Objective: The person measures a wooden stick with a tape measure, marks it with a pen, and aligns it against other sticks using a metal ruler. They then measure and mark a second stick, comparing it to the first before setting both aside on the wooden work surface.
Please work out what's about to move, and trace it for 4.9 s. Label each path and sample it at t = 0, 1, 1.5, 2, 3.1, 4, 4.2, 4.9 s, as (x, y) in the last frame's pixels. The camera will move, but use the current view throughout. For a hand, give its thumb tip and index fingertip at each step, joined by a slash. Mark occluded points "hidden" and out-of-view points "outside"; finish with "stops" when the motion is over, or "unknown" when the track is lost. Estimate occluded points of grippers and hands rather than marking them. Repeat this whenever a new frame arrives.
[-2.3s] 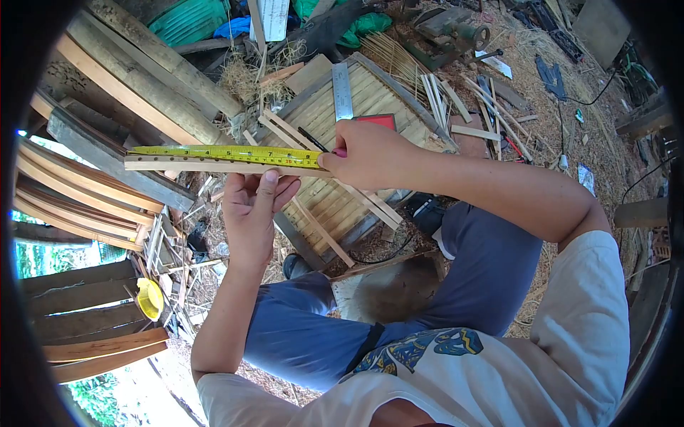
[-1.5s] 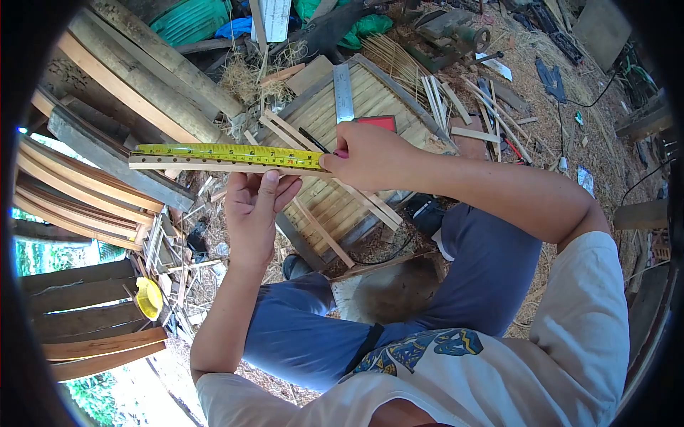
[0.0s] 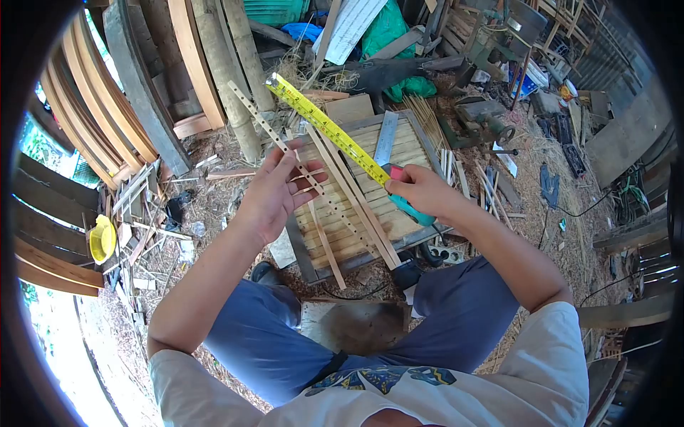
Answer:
left hand: (291, 151)/(304, 148) (279, 143)/(295, 133) (279, 145)/(291, 127) (280, 140)/(291, 130) (279, 138)/(287, 134) stops

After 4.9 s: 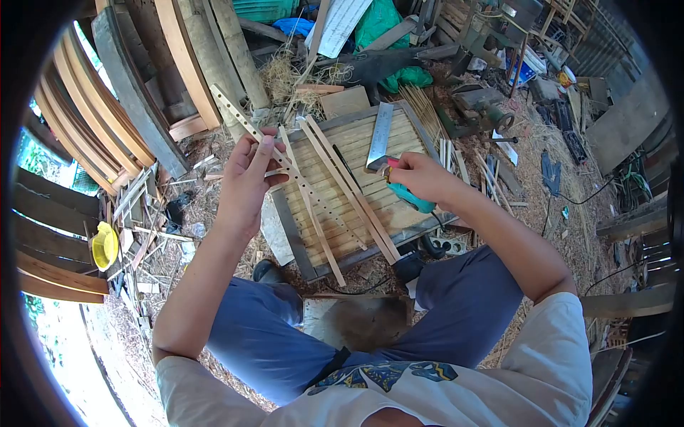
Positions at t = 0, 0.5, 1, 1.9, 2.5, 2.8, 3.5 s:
wooden stick with a row of holes: (287, 168) (284, 170) (273, 178) (259, 177) (284, 165) (298, 172) (310, 209)
pink and teal tape measure: (406, 189) (392, 209) (376, 210) stops
black pen: (345, 165) (345, 165) (345, 165) (365, 123) (367, 172) (370, 179) (389, 223)
left hand: (267, 137)/(276, 134) (264, 141)/(272, 137) (252, 152)/(258, 153) (235, 165)/(242, 167) (261, 169)/(275, 169) (290, 208)/(281, 182) (302, 221)/(304, 201)
right hand: (390, 177)/(394, 178) (388, 187)/(395, 179) (363, 179)/(367, 177) (358, 137)/(364, 136) (347, 170)/(349, 158) (344, 180)/(348, 166) (362, 211)/(343, 188)

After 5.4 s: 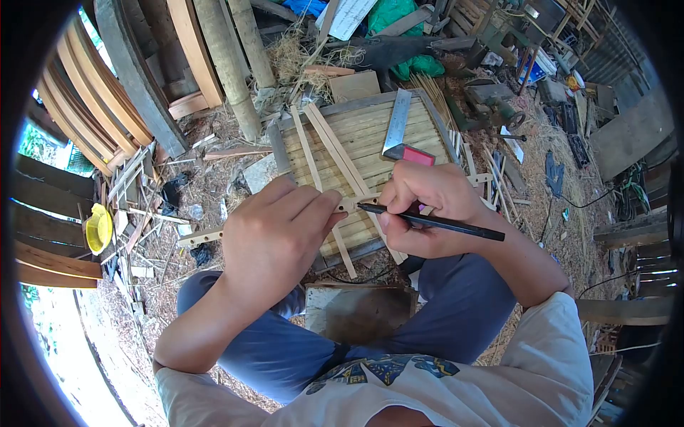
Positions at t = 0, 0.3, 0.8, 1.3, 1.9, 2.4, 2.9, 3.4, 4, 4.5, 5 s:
wooden stick with a row of holes: (342, 207) (342, 207) (343, 205) (343, 203) (303, 214) (313, 219) (344, 223) (358, 224) (367, 223) (375, 227) (364, 231)
pink and teal tape measure: (423, 208) (423, 208) (423, 208) (423, 208) (423, 208) (408, 194) (422, 186) (410, 211) (427, 201) (431, 198) (429, 191)
black pen: (432, 221) (432, 220) (431, 219) (435, 205) (382, 137) (371, 151) stops
right hand: (386, 224)/(406, 210) (385, 227)/(407, 212) (385, 230)/(403, 213) (382, 215)/(398, 196) (384, 147)/(394, 142) (401, 215)/(403, 178) (419, 197)/(391, 163) (389, 224)/(364, 191) (401, 210)/(387, 198) (400, 210)/(401, 201) (391, 199)/(398, 190)

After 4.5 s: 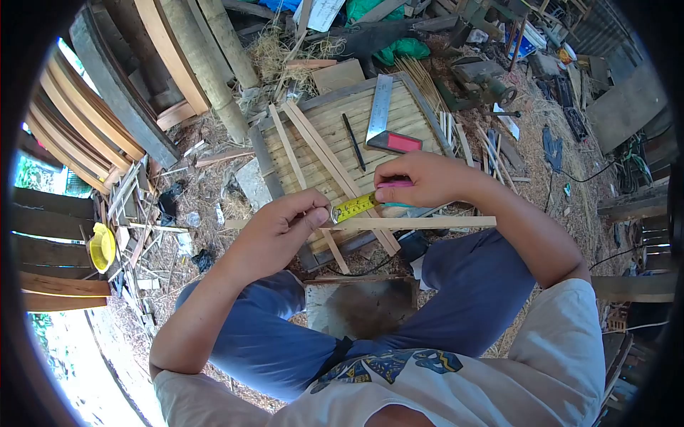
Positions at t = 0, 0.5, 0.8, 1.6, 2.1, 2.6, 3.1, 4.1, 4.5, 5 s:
wooden stick with a row of holes: (356, 223) (343, 228) (346, 226) (318, 202) (342, 206) (342, 215) (340, 214) stops
pink and teal tape measure: (394, 193) (387, 186) (382, 188) (438, 144) (432, 182) (423, 188) (421, 186) (417, 188) stops
left hand: (323, 215)/(325, 218) (324, 209)/(321, 206) (319, 209)/(315, 210) (286, 217)/(285, 212) (318, 215)/(321, 208) (326, 222)/(327, 215) (330, 226)/(328, 213) (336, 226)/(331, 207) stops
right hand: (382, 202)/(385, 191) (373, 192)/(381, 181) (367, 195)/(377, 183) (428, 143)/(435, 140) (429, 179)/(435, 170) (426, 184)/(433, 178) stops

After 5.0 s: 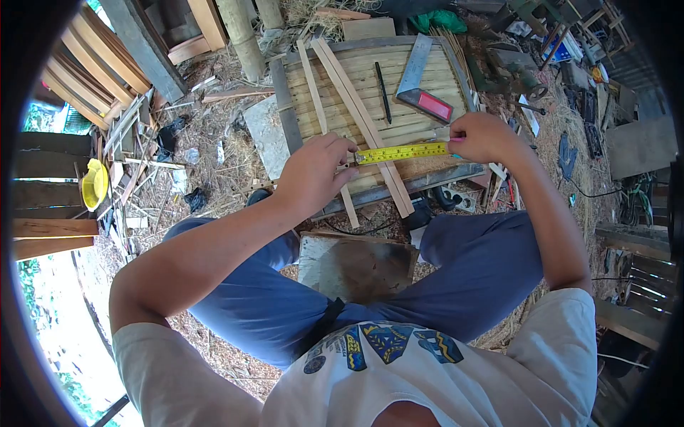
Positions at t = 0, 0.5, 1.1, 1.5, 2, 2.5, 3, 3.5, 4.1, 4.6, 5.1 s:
wooden stick with a row of holes: (355, 163) (358, 164) (363, 164) (363, 164) (364, 164) (364, 165) (364, 165) (366, 165) stops

